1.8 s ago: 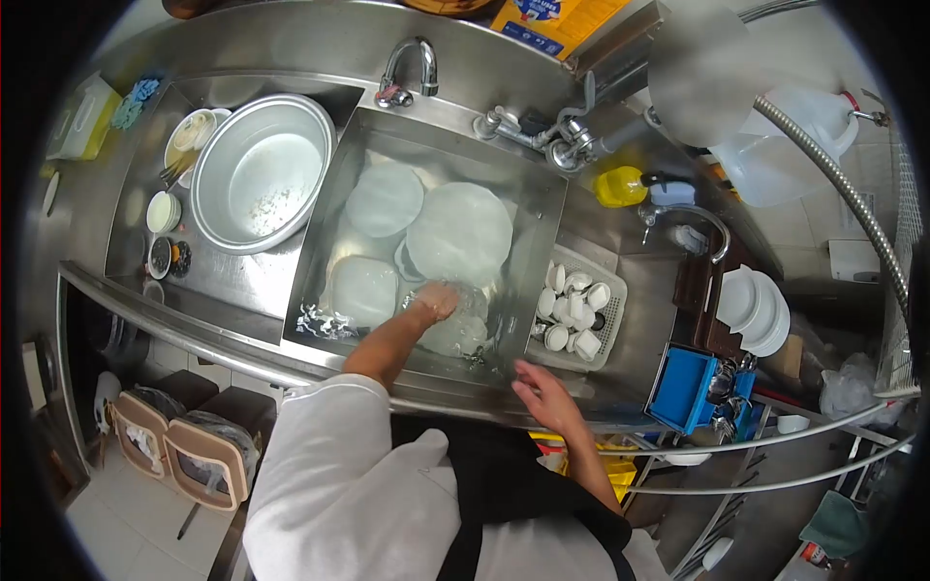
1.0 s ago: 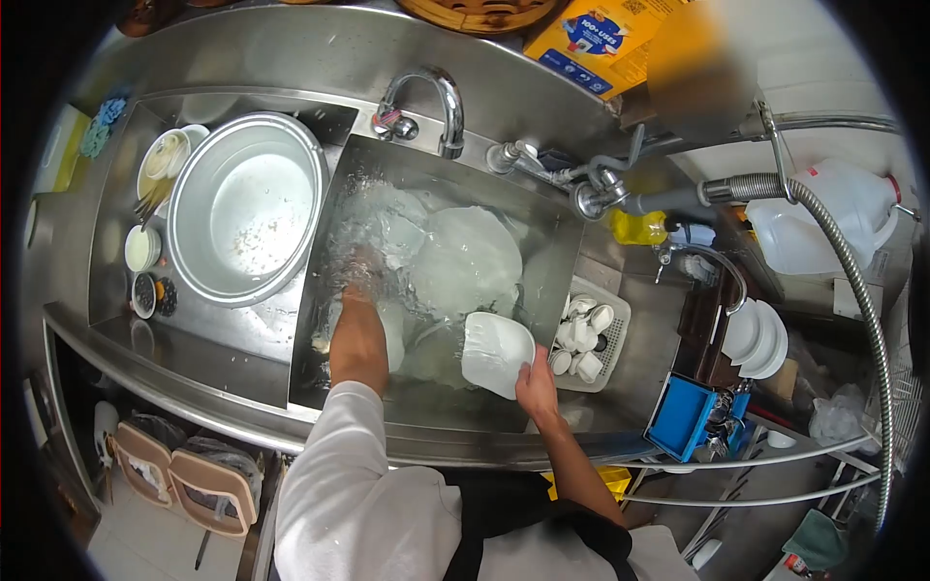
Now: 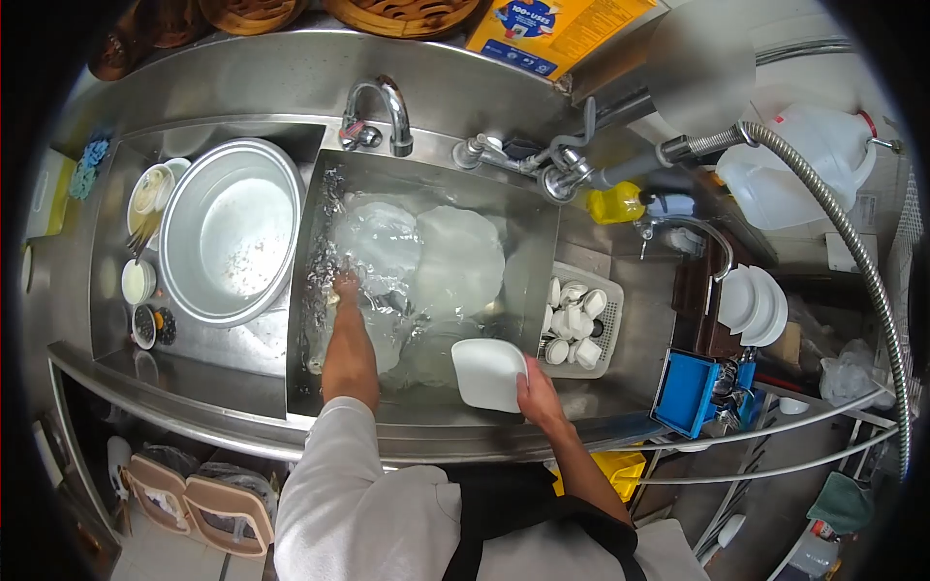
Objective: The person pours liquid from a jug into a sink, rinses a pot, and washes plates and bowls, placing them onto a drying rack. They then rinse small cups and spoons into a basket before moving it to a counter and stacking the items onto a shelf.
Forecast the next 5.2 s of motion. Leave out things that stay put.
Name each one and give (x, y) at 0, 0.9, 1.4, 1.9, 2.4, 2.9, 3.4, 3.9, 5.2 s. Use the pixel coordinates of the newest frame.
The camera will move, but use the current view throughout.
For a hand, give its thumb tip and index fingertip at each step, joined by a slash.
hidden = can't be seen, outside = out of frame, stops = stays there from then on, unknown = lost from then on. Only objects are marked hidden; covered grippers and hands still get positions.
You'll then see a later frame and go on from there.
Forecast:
white square bowl: (488, 375) (535, 386) (618, 404) (737, 528) (765, 495) (796, 424) (786, 418) stops
round white plate: (376, 243) (354, 259) (393, 305) (570, 308) (692, 379) (708, 415) (693, 412) (751, 349) (725, 292)
left hand: (354, 255)/(333, 245) (344, 257)/(335, 260) (366, 300)/(380, 285) (564, 311)/(582, 310) (686, 380)/(698, 375) (697, 428)/(694, 406) (695, 413)/(689, 398) (745, 399)/(741, 376) (352, 327)/(339, 295)
right hand: (523, 372)/(523, 352) (572, 396)/(577, 369) (636, 431)/(648, 414) (722, 537)/(729, 529) (758, 502)/(767, 510) (789, 426)/(798, 431) (787, 482)/(788, 475) (784, 380)/(798, 369) (724, 296)/(743, 276)

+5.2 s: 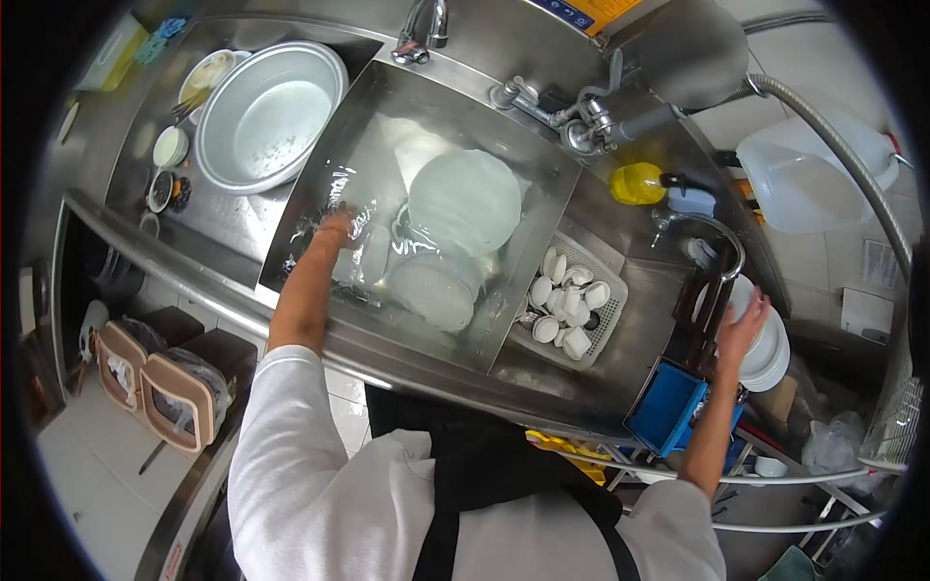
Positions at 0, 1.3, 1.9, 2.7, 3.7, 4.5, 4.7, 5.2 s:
round white plate: (731, 312) (738, 331) stops
small cream plate: hidden hidden (764, 393) (759, 343) (775, 322) (767, 319) (760, 323) (745, 333)
white square bowl: (360, 253) (353, 268) (392, 270) (415, 276) (560, 334) (558, 330) (562, 320) (589, 322)
white square bowl: hidden (375, 267) (410, 289) (457, 295) (589, 355) (590, 351) (594, 344) (620, 347)
white square bowl: hidden (385, 270) (420, 302) (477, 300) (598, 360) (600, 353) (607, 347) (629, 352)
white square bowl: hidden (394, 274) (428, 314) (494, 305) (605, 363) (610, 354) (617, 348) (637, 356)
left hand: (351, 237)/(349, 204) (388, 250)/(406, 237) (421, 273)/(412, 273) (472, 287)/(486, 275) (593, 354)/(597, 345) (602, 344)/(610, 338) (601, 336)/(611, 331) (626, 340)/(630, 336)
right hand: (728, 302)/(751, 286) (448, 297)/(452, 283) (770, 406)/(775, 405) (772, 363)/(776, 360) (785, 365)/(792, 357) (779, 358)/(779, 354) (762, 348)/(761, 343) (656, 422)/(661, 400)

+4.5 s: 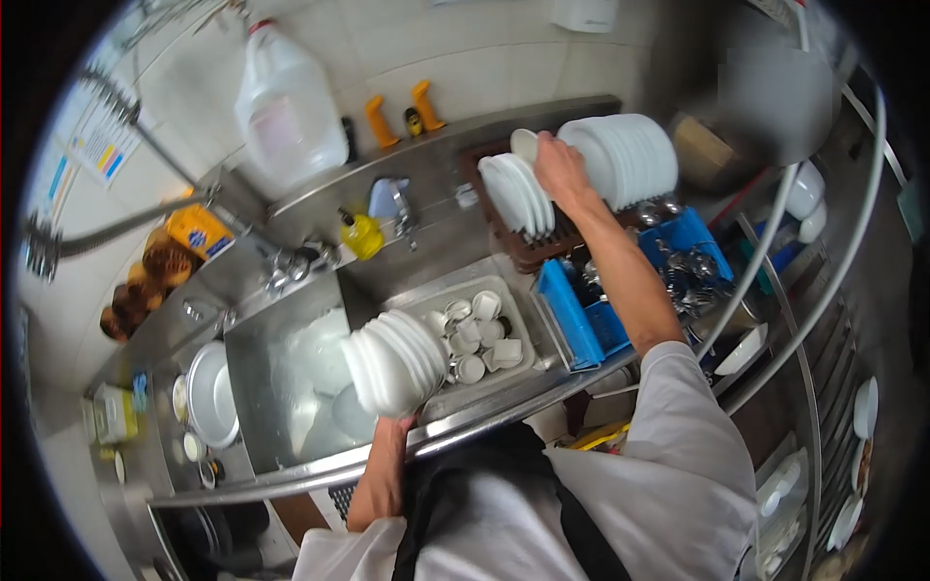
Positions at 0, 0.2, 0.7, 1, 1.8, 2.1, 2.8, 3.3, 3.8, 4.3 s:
small cream plate: (527, 148) (533, 158) (546, 181) stops
white square bowl: (375, 372) (379, 363) (397, 345) (407, 343) (459, 338) (740, 418) (830, 238) (822, 243) stops
white square bowl: (394, 363) (396, 356) (406, 339) (408, 333) (441, 312) (438, 323) (498, 331) (664, 311) (726, 398) (715, 421)
white square bowl: (408, 356) (411, 347) (418, 334) (416, 326) (443, 325) (451, 325) (513, 327) (679, 317) hidden hidden
white square bowl: (421, 349) (422, 339) (428, 329) (424, 320) (454, 325) (462, 327) (528, 327) (691, 323) hidden hidden
left hand: (391, 352)/(408, 340) (388, 348)/(403, 336) (392, 333)/(412, 324) (401, 326)/(428, 320) (427, 309)/(458, 302) (447, 328)/(459, 322) (507, 360)/(486, 343) (662, 315)/(660, 309) (706, 380)/(708, 379) (713, 392)/(711, 392)
right hand: (547, 149)/(548, 146) (530, 171)/(536, 167) (394, 365)/(416, 343) (412, 367)/(418, 343) (490, 380)/(496, 379) (751, 463)/(738, 456) (830, 248)/(843, 240) (814, 249)/(830, 252) (746, 425)/(758, 409) (734, 435)/(744, 439)

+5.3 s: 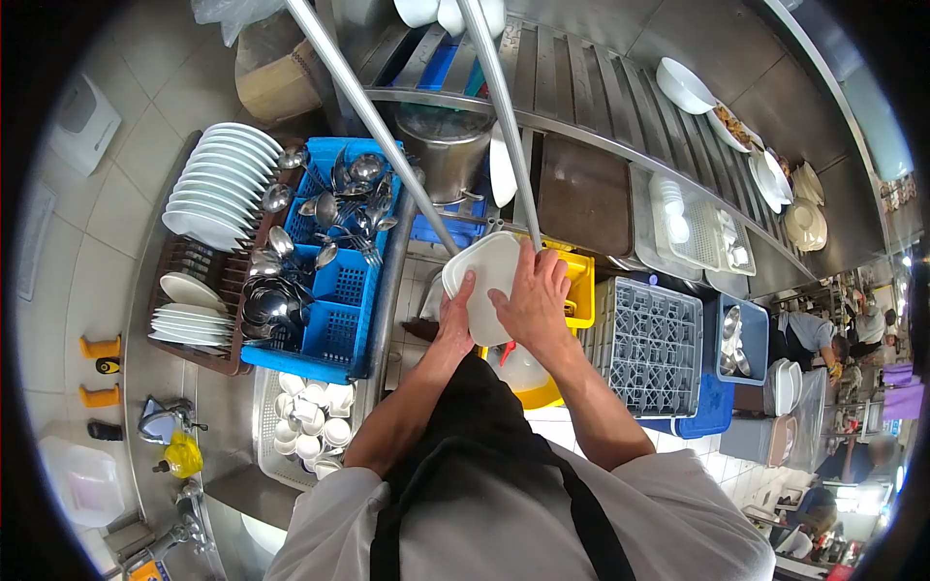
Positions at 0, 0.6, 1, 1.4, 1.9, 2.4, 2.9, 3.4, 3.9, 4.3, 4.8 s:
white square bowl: (493, 289) (471, 293) (473, 298) (556, 293) (568, 48) (506, 17) (520, 17) stops
white square bowl: hidden hidden (463, 255) (475, 283) (461, 313) (460, 281) (478, 279) (500, 286) (505, 286) (501, 280) (521, 296)
left hand: (467, 268)/(477, 261) (445, 266)/(461, 259) (422, 265)/(458, 258) (461, 277)/(461, 268) (437, 328)/(441, 304) (426, 311)/(412, 269) (459, 290)/(450, 264) (485, 275)/(479, 260) (491, 270)/(479, 261) (485, 278)/(478, 258) (471, 256)/(472, 251)
right hand: (500, 288)/(532, 241) (480, 287)/(494, 234) (503, 289)/(510, 254) (580, 293)/(581, 265) (588, 50)/(601, 41) (497, 17)/outside (516, 238)/(518, 224) (534, 277)/(550, 249) (553, 278)/(555, 264) (543, 261)/(543, 249) (554, 296)/(553, 276)

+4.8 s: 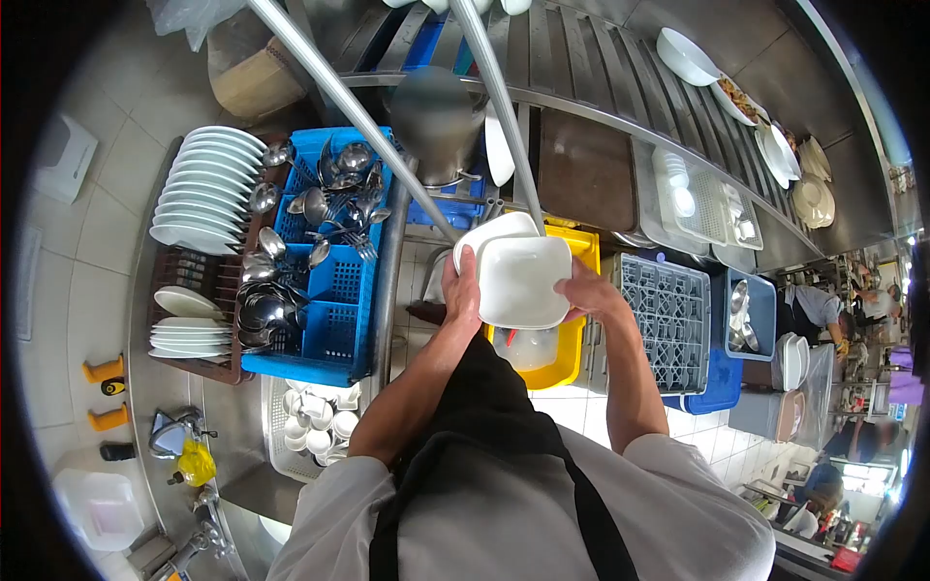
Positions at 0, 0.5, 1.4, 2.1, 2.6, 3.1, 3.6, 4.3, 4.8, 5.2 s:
white square bowl: (525, 282) (645, 151) outside stops
white square bowl: (494, 244) (496, 268) (516, 271) (620, 36) (583, 1) stops
round bluish-white shallow bowl: hidden hidden hidden hidden (346, 557) (346, 557) (350, 518) (253, 546) (275, 434) (283, 440)
left hand: (470, 244)/(471, 238) (476, 278)/(469, 249) (484, 277)/(490, 259) (483, 266)/(515, 265) (329, 497)/(327, 481) unknown
right hand: (560, 284)/(558, 261) (677, 162)/(681, 138) (583, 73)/(579, 86) (640, 35)/(653, 30) (564, 9)/outside unknown

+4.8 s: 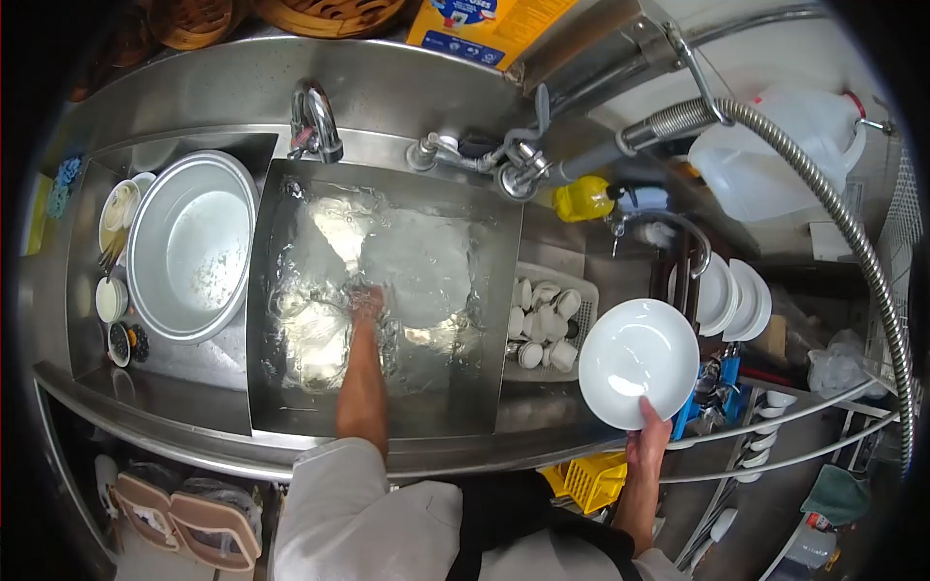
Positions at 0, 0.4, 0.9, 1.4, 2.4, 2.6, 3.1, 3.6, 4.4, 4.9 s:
round bluish-white shallow bowl: (638, 363) (639, 377) (644, 413) (666, 431) (701, 487) (738, 459) (777, 427) (782, 401) stops
large white deep plate: (423, 267) (420, 275) (414, 303) (389, 291) (574, 348) (606, 359) (624, 376) (620, 386) (635, 379) (681, 523)
stack of large white deep plates: hidden (430, 278) (424, 303) (417, 285) (594, 355) (621, 361) (635, 362) (629, 371) (643, 364) (639, 356)
left hand: (379, 284)/(373, 280) (380, 283)/(368, 272) (373, 298)/(365, 277) (368, 312)/(370, 302) (572, 375)/(570, 360) (602, 384)/(600, 369) (616, 387)/(617, 375) (607, 399)/(608, 385) (614, 374)/(610, 364) (646, 342)/(639, 322)
right hand: (644, 395)/(649, 383) (651, 414)/(654, 400) (654, 450)/(659, 436) (667, 467)/(670, 456) (698, 524)/(701, 506) (729, 490)/(733, 473) (782, 440)/(782, 449) (790, 393)/(800, 405) (657, 430)/(652, 427) (673, 558)/(665, 555)

